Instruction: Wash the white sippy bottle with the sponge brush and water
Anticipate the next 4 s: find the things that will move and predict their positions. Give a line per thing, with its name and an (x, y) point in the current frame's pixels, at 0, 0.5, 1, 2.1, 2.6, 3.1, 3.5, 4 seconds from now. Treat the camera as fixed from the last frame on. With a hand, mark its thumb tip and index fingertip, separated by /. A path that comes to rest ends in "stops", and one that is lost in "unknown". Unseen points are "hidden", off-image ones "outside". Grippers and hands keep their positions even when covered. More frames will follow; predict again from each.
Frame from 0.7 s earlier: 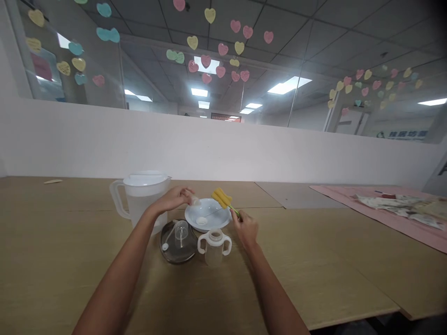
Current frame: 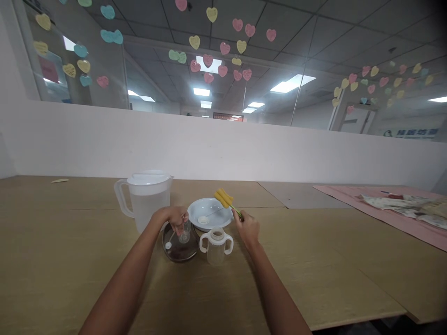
yellow sponge brush with green handle: (229, 204) (228, 204) (228, 205) (231, 204) (228, 206) (227, 206) (230, 203) (244, 189)
sippy bottle with white handles: (216, 248) (216, 248) (216, 248) (216, 248) (216, 248) (216, 248) (216, 249) (222, 213)
white screw collar ring: (203, 220) (206, 220) (209, 220) (186, 209) (186, 215) (182, 242) stops
left hand: (182, 234)/(185, 224) (204, 219)/(201, 221) (213, 217)/(207, 220) (190, 206)/(185, 210) (185, 225)/(189, 218) (181, 243)/(186, 232) (216, 233)/(217, 226) (226, 213)/(222, 200)
right hand: (234, 212)/(239, 221) (234, 212)/(238, 221) (234, 212)/(238, 222) (235, 212)/(238, 221) (232, 213)/(237, 223) (231, 214)/(237, 223) (240, 217)/(237, 219) (247, 211)/(246, 201)

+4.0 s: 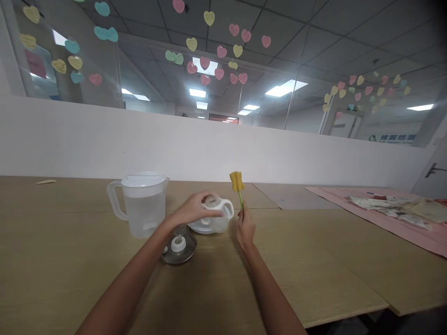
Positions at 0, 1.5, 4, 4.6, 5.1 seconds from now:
yellow sponge brush with green handle: (240, 191) hidden (233, 223) stops
sippy bottle with white handles: (219, 215) (224, 219) hidden (222, 252) (222, 252)
left hand: (223, 215)/(219, 202) (232, 215)/(227, 198) unknown
right hand: (243, 212)/(241, 203) (241, 225)/(241, 229) unknown

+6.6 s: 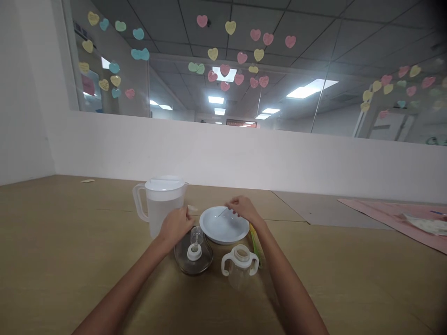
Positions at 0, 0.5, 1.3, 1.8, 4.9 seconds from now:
weighted drinking straw with disc: (190, 213) (223, 199) (224, 201) (222, 203) hidden
thin wire straw brush: (225, 210) (252, 177) (242, 189) hidden hidden
left hand: (190, 216)/(189, 219) (225, 201)/(227, 205) (225, 203)/(228, 202) (230, 202)/(233, 203) unknown
right hand: (227, 206)/(228, 209) (239, 184)/(246, 179) (252, 176)/(245, 187) (230, 190)/(227, 200) unknown

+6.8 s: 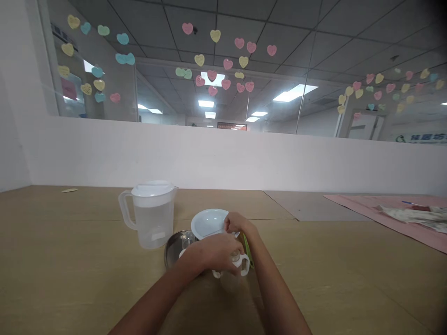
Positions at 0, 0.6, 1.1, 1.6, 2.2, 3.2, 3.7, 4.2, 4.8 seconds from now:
sippy bottle with white handles: (233, 267) (214, 260) (214, 260) (214, 260) (214, 260) (214, 260) (215, 257) (217, 256) (221, 260)
white screw collar ring: (187, 257) (187, 257) (186, 258) (187, 221) (194, 208) (218, 198) (219, 218) (217, 239) (222, 244)
weighted drinking straw with disc: hidden (227, 215) (217, 222) (218, 216) (213, 232) (214, 267) (214, 267) (214, 267) (221, 268)
left hand: (240, 273)/(243, 265) (189, 235)/(191, 225) (191, 260)/(192, 255) (189, 215)/(188, 218) (194, 203)/(197, 206) (214, 205)/(212, 202) (205, 262)/(212, 241) (207, 260)/(200, 250) (212, 268)/(210, 249)
right hand: (229, 233)/(227, 232) (222, 202)/(225, 196) (213, 214)/(207, 204) (219, 209)/(214, 199) (214, 234)/(209, 221) (213, 201)/(211, 196) (211, 214)/(221, 216) (217, 238)/(213, 236) (224, 241)/(215, 236)

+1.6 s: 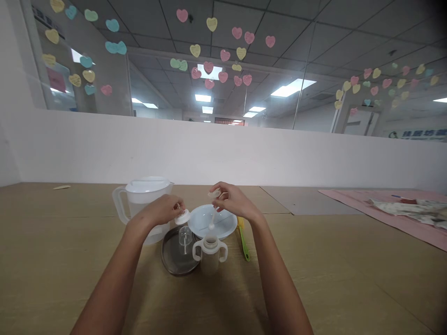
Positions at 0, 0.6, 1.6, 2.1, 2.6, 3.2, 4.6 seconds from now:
white screw collar ring: (182, 217) (189, 204) (214, 194) (215, 213) (212, 234) (217, 239) (216, 239)
weighted drinking straw with disc: (213, 211) (208, 227) (209, 261) (209, 261) (209, 261) (216, 263) hidden
left hand: (184, 211)/(184, 214) (189, 199)/(192, 202) (209, 201)/(208, 198) (200, 256)/(207, 236) (202, 254)/(196, 245) (208, 262)/(206, 244) (202, 259)/(202, 249)
right hand: (214, 204)/(210, 195) (209, 230)/(205, 216) (209, 197)/(207, 191) (207, 209)/(217, 211) (213, 233)/(209, 231) (220, 236)/(210, 231) (214, 234)/(218, 232)

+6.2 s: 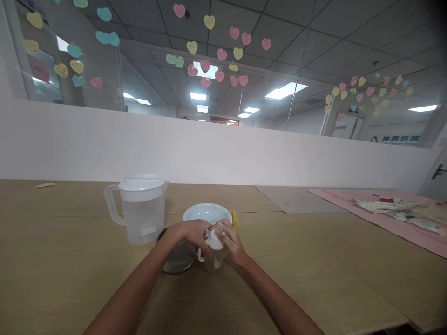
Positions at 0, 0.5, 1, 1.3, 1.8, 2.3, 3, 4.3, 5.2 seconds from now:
sippy bottle with white handles: (214, 255) (210, 254) (210, 252) stops
clear dome bottle cap: hidden hidden (179, 238) (179, 235) (213, 223) (212, 225) (211, 224) (227, 213) (213, 227)
left hand: (209, 260)/(209, 245) (206, 260)/(209, 247) (188, 243)/(199, 226) (182, 239)/(188, 229) (213, 225)/(214, 216) (213, 231)/(216, 223) (211, 234)/(216, 219) (209, 251)/(206, 233) (206, 251)/(214, 236)
right hand: (217, 233)/(210, 233) (215, 232)/(212, 236) (207, 238)/(213, 225) (202, 242)/(215, 222) (202, 244)/(218, 216) (202, 240)/(217, 217) (201, 243)/(214, 218) (226, 224)/(229, 209) (206, 238)/(211, 230)

